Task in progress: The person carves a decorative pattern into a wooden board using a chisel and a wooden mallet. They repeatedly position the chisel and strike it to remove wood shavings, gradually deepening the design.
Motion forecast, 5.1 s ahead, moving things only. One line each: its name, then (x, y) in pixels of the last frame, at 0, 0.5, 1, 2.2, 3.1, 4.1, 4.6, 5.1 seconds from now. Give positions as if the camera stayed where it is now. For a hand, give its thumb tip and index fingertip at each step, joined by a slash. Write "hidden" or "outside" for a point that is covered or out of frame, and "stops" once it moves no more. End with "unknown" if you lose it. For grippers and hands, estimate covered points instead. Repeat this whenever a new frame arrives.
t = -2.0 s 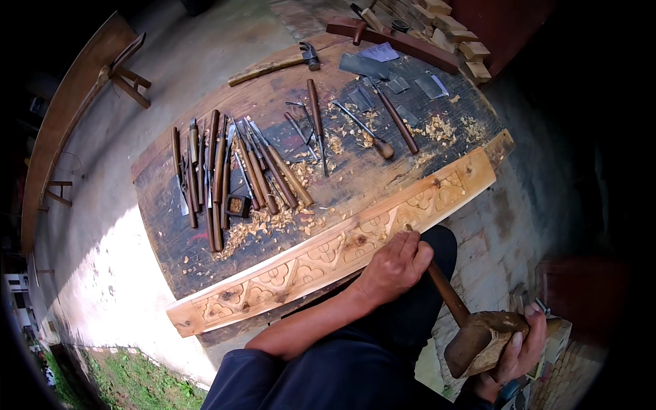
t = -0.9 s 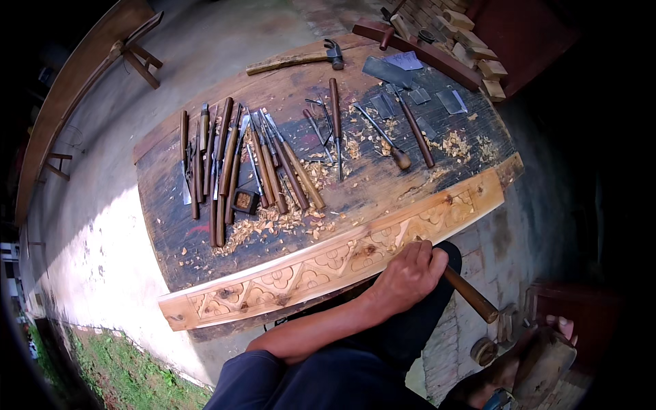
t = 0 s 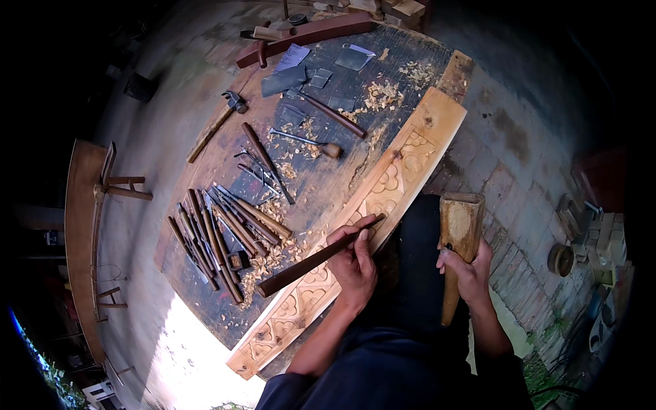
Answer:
long wooden-handled chisel: (316, 259) (321, 257) (319, 257) hidden (281, 219) (474, 183) (457, 166) (453, 167)
wooden mallet: (458, 246) (459, 245) (458, 244) (448, 256) (442, 209) (502, 216) (500, 212) (526, 191)
left hand: (362, 233)/(356, 228) (362, 232)/(356, 226) (363, 231)/(357, 227) (377, 239)/(378, 222) (338, 211)/(335, 209) (471, 198)/(465, 169) (454, 184)/(443, 158) (449, 182)/(438, 159)
right hand: (443, 249)/(448, 239) (445, 249)/(448, 237) (444, 248)/(448, 237) (376, 285)/(308, 277) (454, 221)/(466, 152) (487, 222)/(494, 201) (483, 220)/(491, 201) (511, 188)/(518, 171)

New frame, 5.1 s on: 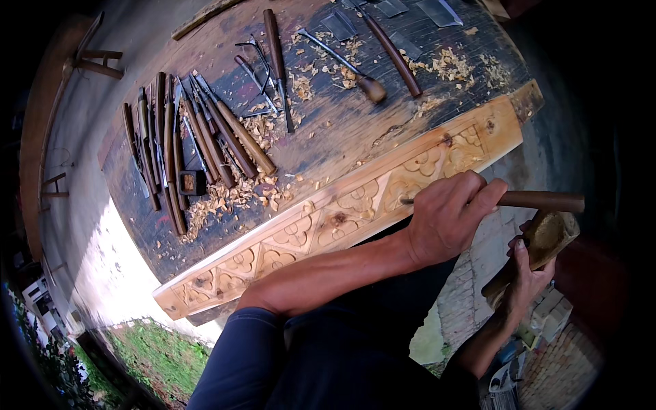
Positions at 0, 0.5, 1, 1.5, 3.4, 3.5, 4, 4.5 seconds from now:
long wooden-handled chisel: (507, 199) (510, 210) (508, 271) (508, 242) (490, 269) (492, 265) stops
wooden mallet: (533, 251) (604, 239) (610, 292) (592, 274) (562, 284) (561, 282) (568, 289) (573, 332)
left hand: (491, 207)/(501, 183) (489, 214)/(503, 191) (494, 260)/(501, 245) (496, 251)/(501, 225) (480, 279)/(480, 253) (483, 275)/(482, 249) stops
right hand: (524, 240)/(535, 227) (581, 236)/(607, 230) (597, 264)/(620, 261) (574, 259)/(595, 252) (542, 270)/(563, 263) (541, 270)/(565, 262) (548, 276)/(567, 274) (562, 303)/(577, 296)

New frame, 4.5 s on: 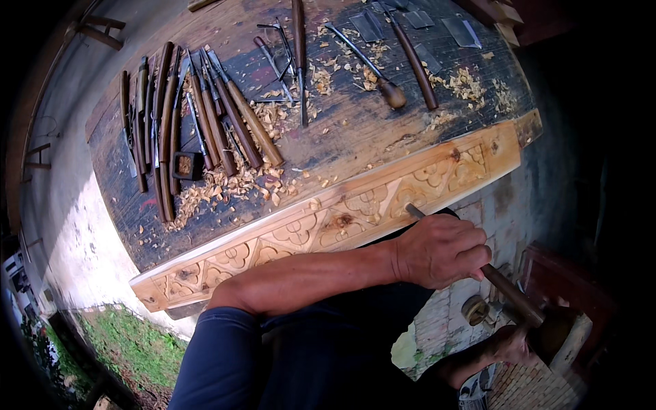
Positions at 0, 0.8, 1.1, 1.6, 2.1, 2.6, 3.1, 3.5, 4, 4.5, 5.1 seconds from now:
long wooden-handled chisel: (488, 271) (489, 261) (481, 271) (485, 292) (493, 262) (503, 234) (497, 259) (504, 233) (504, 229) stops
wooden mallet: (556, 338) (567, 350) (559, 335) (549, 317) (545, 313) (543, 302) (546, 308) (545, 303) (541, 298) (566, 284) (585, 248)
left hand: (478, 281)/(476, 259) (482, 273)/(475, 248) (475, 284)/(474, 252) (474, 296)/(481, 275) (484, 276)/(489, 247) (494, 255)/(494, 224) (484, 273)/(488, 246) (495, 253)/(494, 224) (495, 248)/(496, 218) (498, 239)/(497, 213) (497, 241)/(497, 216)
right hand: (546, 312)/(559, 306) (555, 310)/(575, 315) (549, 302)/(576, 304) (532, 297)/(557, 298) (530, 292)/(555, 293) (526, 286)/(553, 284) (529, 286)/(553, 285) (527, 287)/(551, 283) (525, 283)/(550, 276) (552, 266)/(571, 268) (561, 246)/(584, 237)

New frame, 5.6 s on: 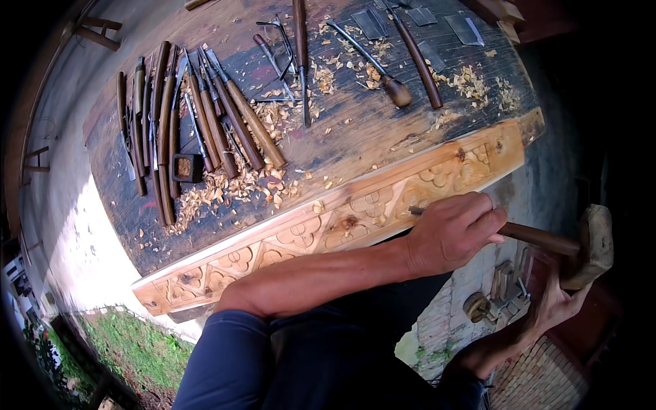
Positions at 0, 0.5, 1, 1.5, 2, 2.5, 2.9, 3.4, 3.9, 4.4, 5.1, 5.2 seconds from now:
long wooden-handled chisel: (508, 230) (488, 310) (473, 303) (476, 293) (478, 289) (477, 290) (481, 227) (482, 200) (481, 192) (482, 192) (478, 177) (480, 176)
wooden mallet: (586, 256) (563, 294) (476, 269) (473, 264) (477, 261) (477, 265) (465, 272) (476, 265) (477, 264) (477, 266) (593, 244) (598, 234)
left hand: (498, 246)/(500, 220) (476, 287)/(486, 278) (463, 291)/(477, 282) (465, 286)/(481, 271) (466, 286)/(479, 270) (461, 281)/(475, 270) (472, 238)/(476, 212) (477, 213)/(473, 188) (477, 206)/(471, 178) (477, 205)/(470, 179) (477, 191)/(465, 165) (475, 192)/(462, 166)
right hand: (565, 255)/(592, 252) (554, 277)/(568, 272) (469, 270)/(475, 248) (465, 260)/(469, 245) (468, 259)/(472, 243) (470, 268)/(467, 247) (476, 255)/(476, 238) (482, 254)/(480, 237) (483, 254)/(481, 236) (485, 253)/(481, 236) (587, 220)/(598, 209) (596, 202)/(611, 192)

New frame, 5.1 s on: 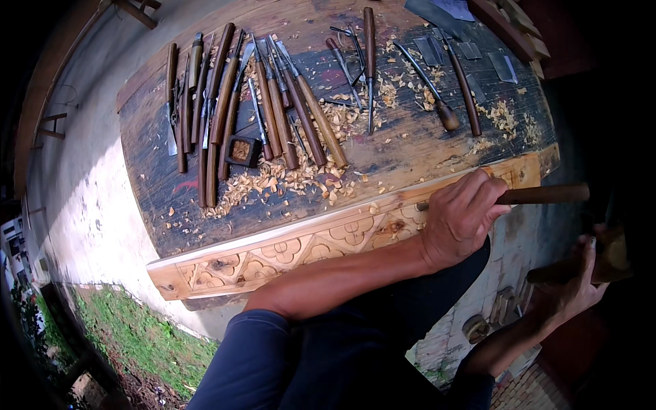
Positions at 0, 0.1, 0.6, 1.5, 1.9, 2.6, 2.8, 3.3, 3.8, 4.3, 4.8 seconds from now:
long wooden-handled chisel: (510, 197) (512, 196) (510, 203) (416, 104) (380, 107) (389, 116) (391, 116) (414, 140) (344, 134) (272, 112) hidden
wooden mallet: (594, 263) (599, 255) (605, 215) (490, 270) (489, 269) (491, 264) (524, 203) (605, 138) (546, 175) (498, 191) (514, 216)
left hand: (509, 208)/(501, 186) (507, 209)/(499, 186) (506, 219)/(500, 199) (419, 179)/(416, 172) (407, 172)/(397, 167) (415, 185)/(403, 178) (417, 186)/(403, 178) (423, 194)/(406, 190) (400, 168)/(389, 158) (406, 186)/(395, 176) (402, 195)/(392, 182)
right hand: (591, 242)/(601, 234) (599, 227)/(612, 220) (583, 222)/(604, 210) (486, 262)/(484, 253) (486, 262)/(485, 254) (481, 256)/(485, 247) (504, 218)/(540, 190) unknown

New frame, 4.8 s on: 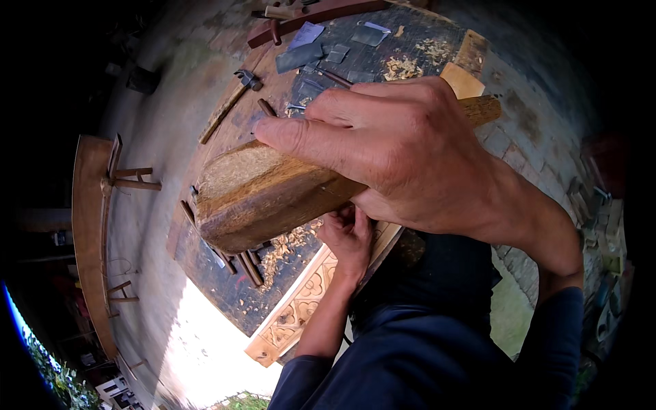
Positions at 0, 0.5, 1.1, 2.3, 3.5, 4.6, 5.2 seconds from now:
long wooden-handled chisel: hidden hidden (299, 206) (347, 238) (350, 225) hidden hidden
wooden mallet: (318, 179) (298, 128) (366, 140) (485, 196) (480, 200) (428, 210) (485, 197)
left hand: (362, 200)/(348, 197) (372, 212)/(354, 199) (350, 192)/(342, 187) (396, 205)/(384, 205) (398, 198)/(389, 198) (395, 203)/(386, 185) (408, 215)/(402, 199)
right hand: (327, 162)/(286, 130) (253, 168)/(213, 156) (398, 139)/(357, 93) (470, 205)/(471, 200) (465, 202)/(468, 196) (435, 196)/(409, 158) (383, 290)/(410, 255)

